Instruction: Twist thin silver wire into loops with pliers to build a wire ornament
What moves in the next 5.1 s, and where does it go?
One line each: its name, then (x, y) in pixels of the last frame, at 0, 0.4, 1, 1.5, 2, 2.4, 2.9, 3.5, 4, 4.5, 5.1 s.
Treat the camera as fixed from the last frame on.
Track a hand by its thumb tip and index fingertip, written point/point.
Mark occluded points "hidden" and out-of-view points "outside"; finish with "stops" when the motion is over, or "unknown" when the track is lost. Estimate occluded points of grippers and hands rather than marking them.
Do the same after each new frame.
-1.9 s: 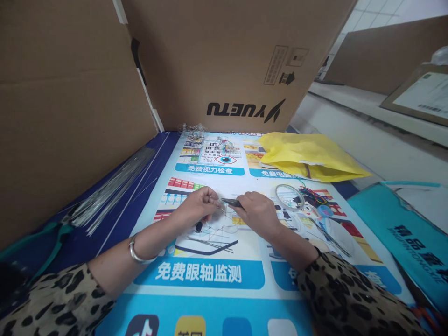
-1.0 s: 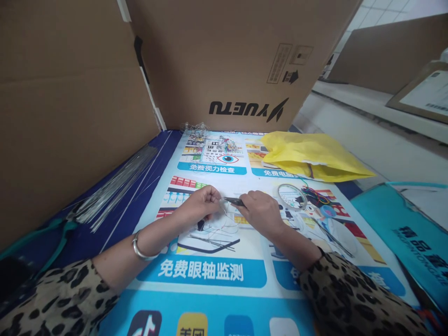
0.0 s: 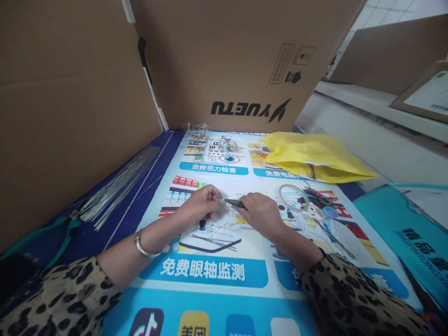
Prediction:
dark needle-nose pliers: (239, 203) (239, 203) (241, 200) (238, 205) (237, 206) (237, 206) (237, 208) (236, 209) (235, 210) stops
right hand: (235, 206)/(244, 206) (234, 206)/(244, 206) (237, 203)/(247, 204) (243, 205)/(246, 206) (243, 209)/(245, 207) (244, 208)/(245, 209) (247, 210)/(247, 212) (245, 209)/(246, 212) (243, 208)/(245, 210) (243, 209)/(244, 212) (243, 214)/(244, 215)

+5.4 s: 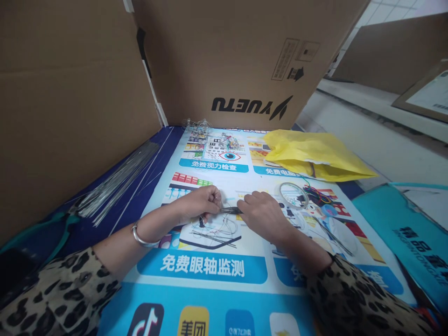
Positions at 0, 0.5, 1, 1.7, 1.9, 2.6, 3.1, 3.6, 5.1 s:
right hand: (243, 211)/(244, 212) (242, 211)/(243, 213) (243, 212)/(243, 214) (243, 213)/(244, 214) (245, 211)/(246, 214) (241, 212)/(242, 212) (242, 215)/(236, 208) (244, 214)/(235, 206) (244, 209)/(242, 208)

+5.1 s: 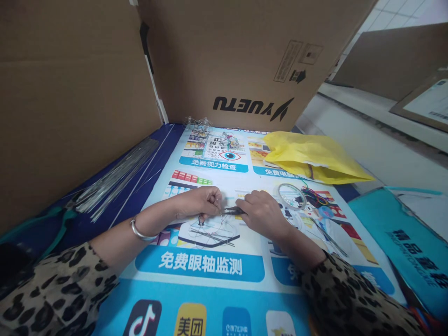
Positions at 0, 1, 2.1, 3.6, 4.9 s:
left hand: (221, 215)/(221, 206) (220, 214)/(220, 206) (225, 204)/(218, 197) stops

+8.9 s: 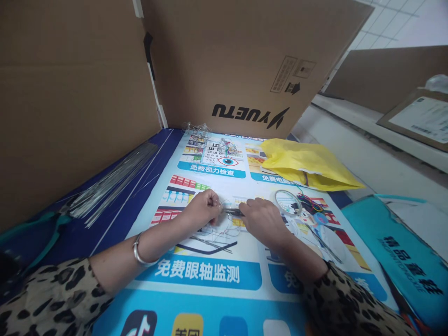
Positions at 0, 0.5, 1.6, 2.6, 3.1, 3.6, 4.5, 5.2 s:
left hand: (225, 208)/(218, 204) (222, 207)/(217, 205) (225, 210)/(221, 208) (226, 209)/(220, 206) (222, 207)/(218, 206) (221, 209)/(218, 206) (227, 213)/(226, 210) (230, 214)/(224, 220)

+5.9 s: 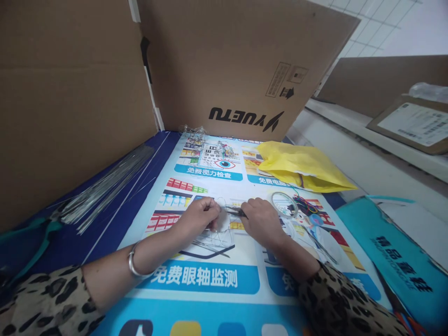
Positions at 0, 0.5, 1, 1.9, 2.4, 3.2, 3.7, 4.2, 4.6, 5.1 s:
dark needle-nose pliers: (239, 213) (237, 215) (236, 214) (235, 215) (236, 216) (241, 215) (245, 207) (239, 224) (247, 211) (245, 213)
left hand: (223, 210)/(218, 215) (223, 214)/(218, 219) (224, 215)/(220, 219) (224, 217)/(219, 221) (221, 219)/(219, 222) (225, 217)/(221, 220) (223, 214)/(219, 218) (225, 210)/(216, 216) (228, 213)/(221, 217) (227, 217)/(222, 220)
right hand: (242, 214)/(244, 214) (245, 212)/(243, 215) (244, 211)/(243, 215) (244, 213)/(242, 214) (245, 216)/(243, 217) (241, 216)/(242, 217) (242, 209)/(241, 209) (240, 221)/(229, 216) (238, 211)/(239, 215) (236, 214)/(238, 217)

